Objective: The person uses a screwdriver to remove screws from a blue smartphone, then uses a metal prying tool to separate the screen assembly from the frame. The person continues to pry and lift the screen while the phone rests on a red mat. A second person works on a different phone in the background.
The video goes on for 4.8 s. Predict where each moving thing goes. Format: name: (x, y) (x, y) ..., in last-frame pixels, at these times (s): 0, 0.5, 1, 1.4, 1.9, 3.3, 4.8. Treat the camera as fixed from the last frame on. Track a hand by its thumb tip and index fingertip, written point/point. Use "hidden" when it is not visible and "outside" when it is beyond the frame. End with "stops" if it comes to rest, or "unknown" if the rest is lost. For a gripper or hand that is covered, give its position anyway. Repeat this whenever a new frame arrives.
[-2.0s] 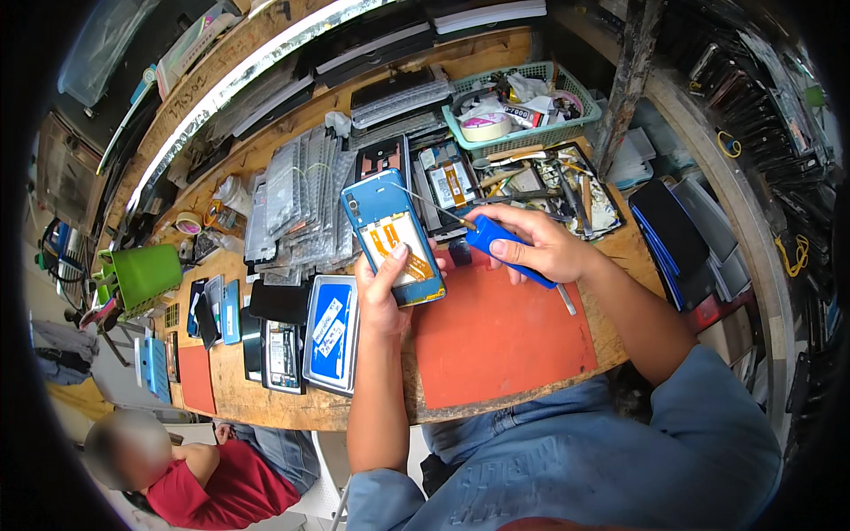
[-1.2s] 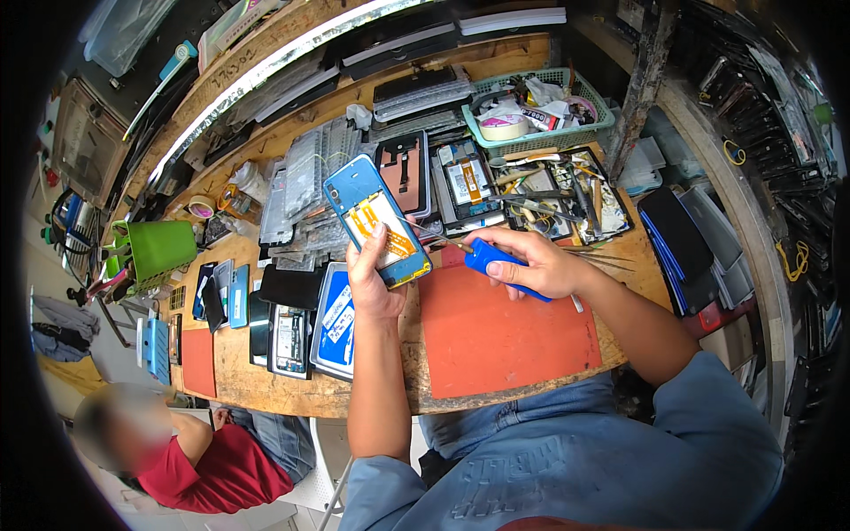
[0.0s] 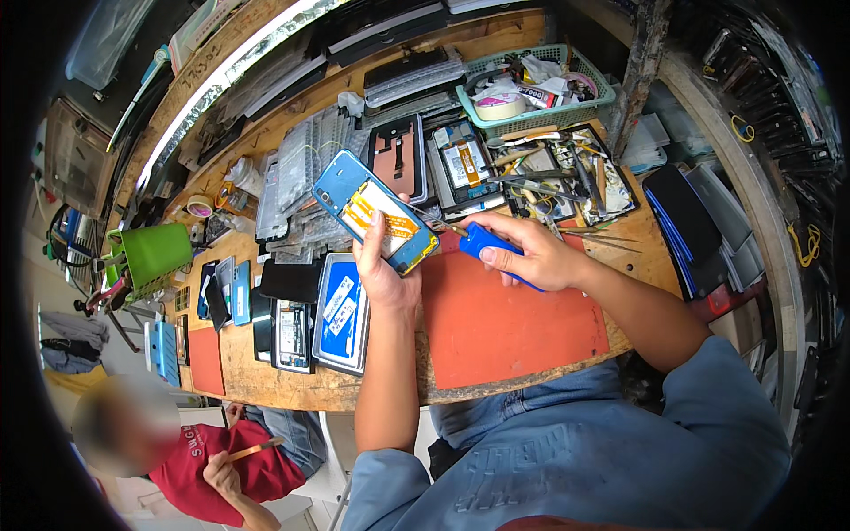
blue smartphone with open back: (376, 214) (386, 212) (384, 212) (387, 211) (396, 211) (335, 215) (339, 219)
blue electric screwdriver-like tool: (498, 254) (501, 246) (498, 244) (499, 240) (500, 235) (495, 255) (489, 278)
left hand: (371, 215)/(375, 192) (388, 216)/(390, 194) (386, 215)/(387, 192) (392, 217)/(395, 195) (397, 217)/(400, 194) (329, 217)/(330, 192) (300, 246)/(330, 193)
right hand: (480, 253)/(463, 227) (485, 236)/(471, 211) (483, 249)/(468, 218) (484, 246)/(467, 216) (485, 239)/(469, 210) (477, 268)/(460, 235) (477, 293)/(456, 252)

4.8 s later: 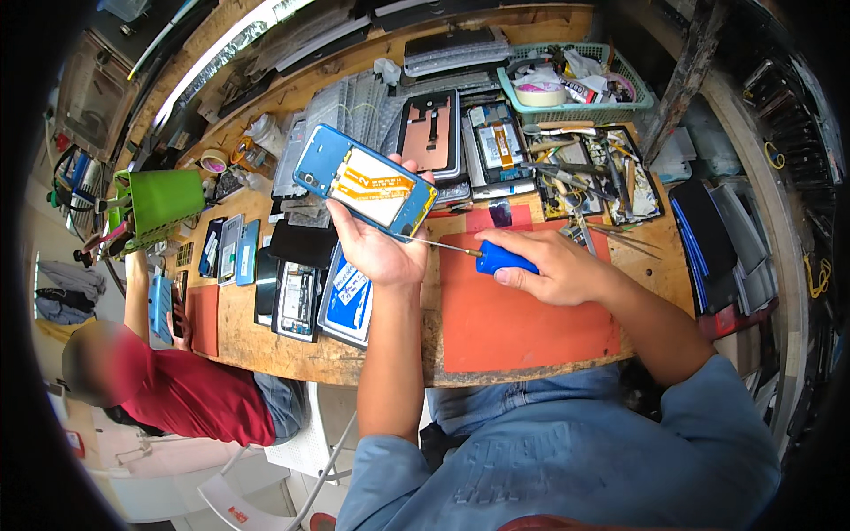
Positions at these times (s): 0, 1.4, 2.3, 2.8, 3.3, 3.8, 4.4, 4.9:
blue smartphone with open back: (365, 183) (413, 181) (450, 189) (459, 190) (458, 191) (458, 189) (462, 188) (466, 190)
blue electric screwdriver-like tool: (513, 263) (525, 255) (539, 236) (546, 233) (552, 232) (554, 227) stops
left hand: (320, 207)/(360, 155) (340, 202)/(417, 153) (369, 196)/(462, 169) (380, 195)/(475, 175) (380, 194)/(474, 176) (464, 189)/(475, 180) (461, 191)/(479, 183) (463, 190)/(484, 185)
right hand: (499, 277)/(482, 232) (512, 270)/(494, 225) (527, 254)/(506, 208) (532, 248)/(508, 199) (538, 249)/(514, 205) (538, 244)/(518, 198) stops

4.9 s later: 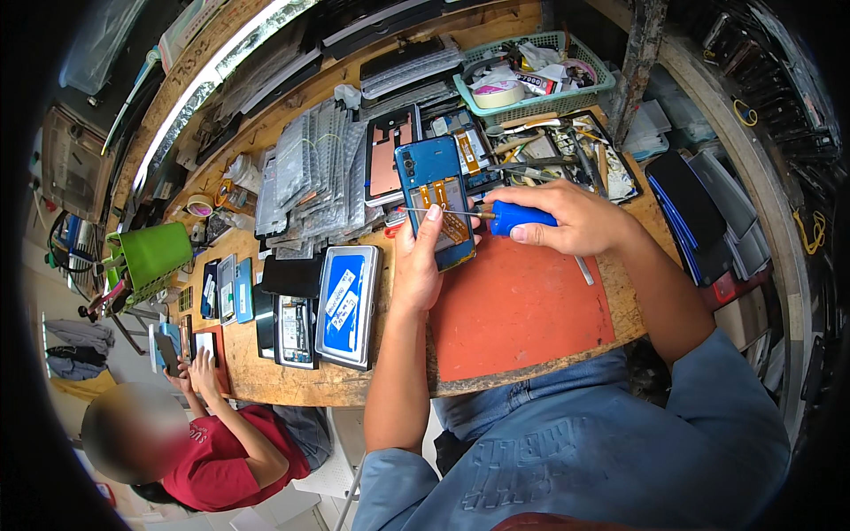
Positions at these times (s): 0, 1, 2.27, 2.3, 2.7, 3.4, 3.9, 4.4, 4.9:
blue electric screwdriver-like tool: (529, 222) (530, 200) (533, 195) (532, 195) (523, 221) (523, 226) (518, 236) stops
left hand: (431, 204)/(453, 194) (443, 209)/(459, 198) (425, 213)/(448, 197) (424, 213)/(447, 197) (442, 215)/(454, 197) (439, 214)/(459, 199) (440, 217)/(453, 196) (351, 223)/(431, 183) (356, 220)/(434, 185)
right hand: (515, 241)/(490, 199) (515, 216)/(497, 171) (517, 204)/(502, 167) (516, 204)/(502, 167) (508, 234)/(488, 190) (506, 244)/(485, 202) (503, 252)/(479, 210) (500, 258)/(469, 212) (501, 255)/(472, 211)

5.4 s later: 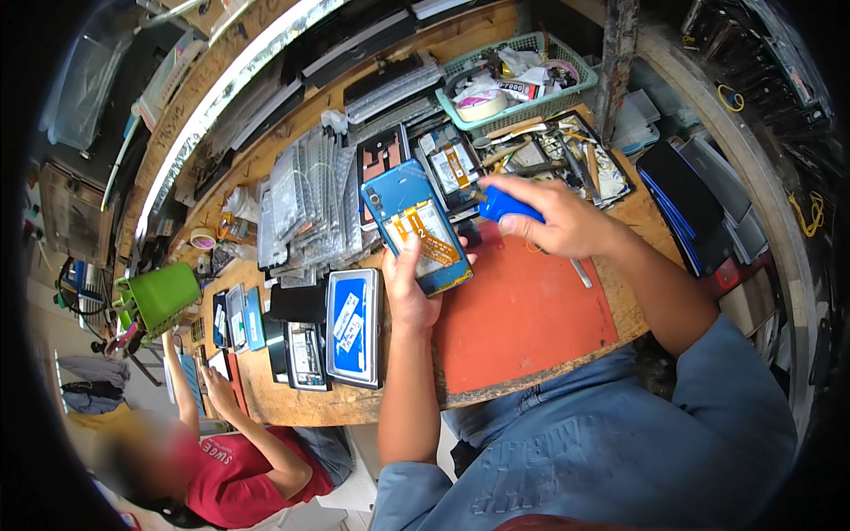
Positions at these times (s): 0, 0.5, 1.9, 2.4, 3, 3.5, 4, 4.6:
blue smartphone with open back: (417, 227) (415, 226) (418, 224) (414, 224) (413, 226) (376, 227) (363, 232) (361, 229)
blue electric screwdriver-like tool: (518, 212) (516, 226) (523, 218) (528, 193) (521, 217) (505, 249) (510, 264) (513, 267)
left hand: (399, 236)/(429, 216) (425, 234)/(430, 220) (428, 233)/(433, 218) (424, 233)/(429, 217) (416, 233)/(428, 215) (325, 256)/(371, 199) (317, 262)/(354, 203) (314, 258)/(352, 202)
right hand: (502, 226)/(486, 183) (501, 244)/(481, 201) (507, 235)/(485, 191) (509, 205)/(495, 170) (505, 229)/(487, 187) (494, 267)/(472, 224) (502, 279)/(474, 240) (507, 283)/(477, 245)

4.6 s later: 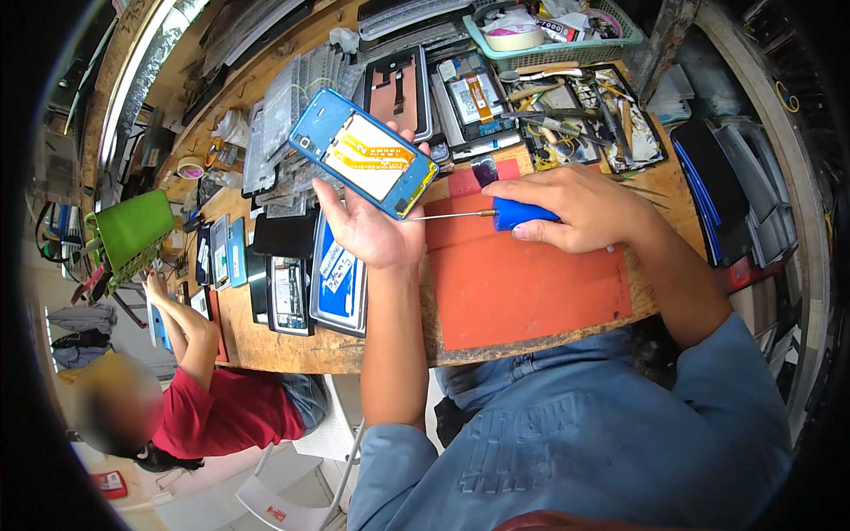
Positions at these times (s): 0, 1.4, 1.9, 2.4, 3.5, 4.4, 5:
blue smartphone with open back: (364, 154) (505, 279) stops
blue electric screwdriver-like tool: (531, 216) (524, 195) (601, 399) (611, 453) (600, 451) (620, 91) (631, 107)
left hand: (306, 185)/(356, 124) (374, 351)/(374, 350) (486, 423)/(483, 425) (464, 484)/(465, 478) (475, 481)/(462, 483) (439, 363)/(445, 374) (308, 269)/(315, 258)
right hand: (523, 234)/(494, 187) (507, 221)/(489, 168) (604, 427)/(589, 380) (626, 463)/(615, 420) (615, 476)/(603, 437) (610, 97)/(624, 74) (560, 181)/(561, 168)

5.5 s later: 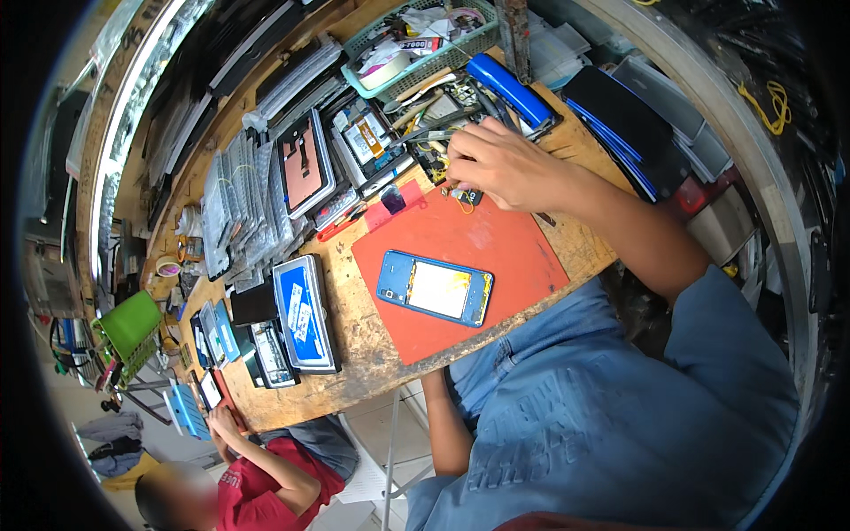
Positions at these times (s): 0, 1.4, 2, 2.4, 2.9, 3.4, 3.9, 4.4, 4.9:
thin brass prying tool: hidden hidden (512, 115) (507, 157) (502, 205) (503, 202) (504, 228) (517, 233) (534, 226)
left hand: (401, 302)/(406, 292) (455, 280)/(455, 270) (477, 366)/(489, 357) (434, 329)/(440, 320) (445, 327)/(447, 317) (443, 325)/(447, 318) (457, 299)/(453, 293) (462, 269)/(460, 268) (503, 244)/(497, 246)
right hand: (470, 182)/(463, 180) (500, 136)/(509, 128) (504, 107)/(505, 91) (506, 125)/(506, 113) (491, 212)/(488, 194) (494, 208)/(496, 193) (497, 231)/(496, 214) (511, 238)/(509, 212) (519, 236)/(520, 213)

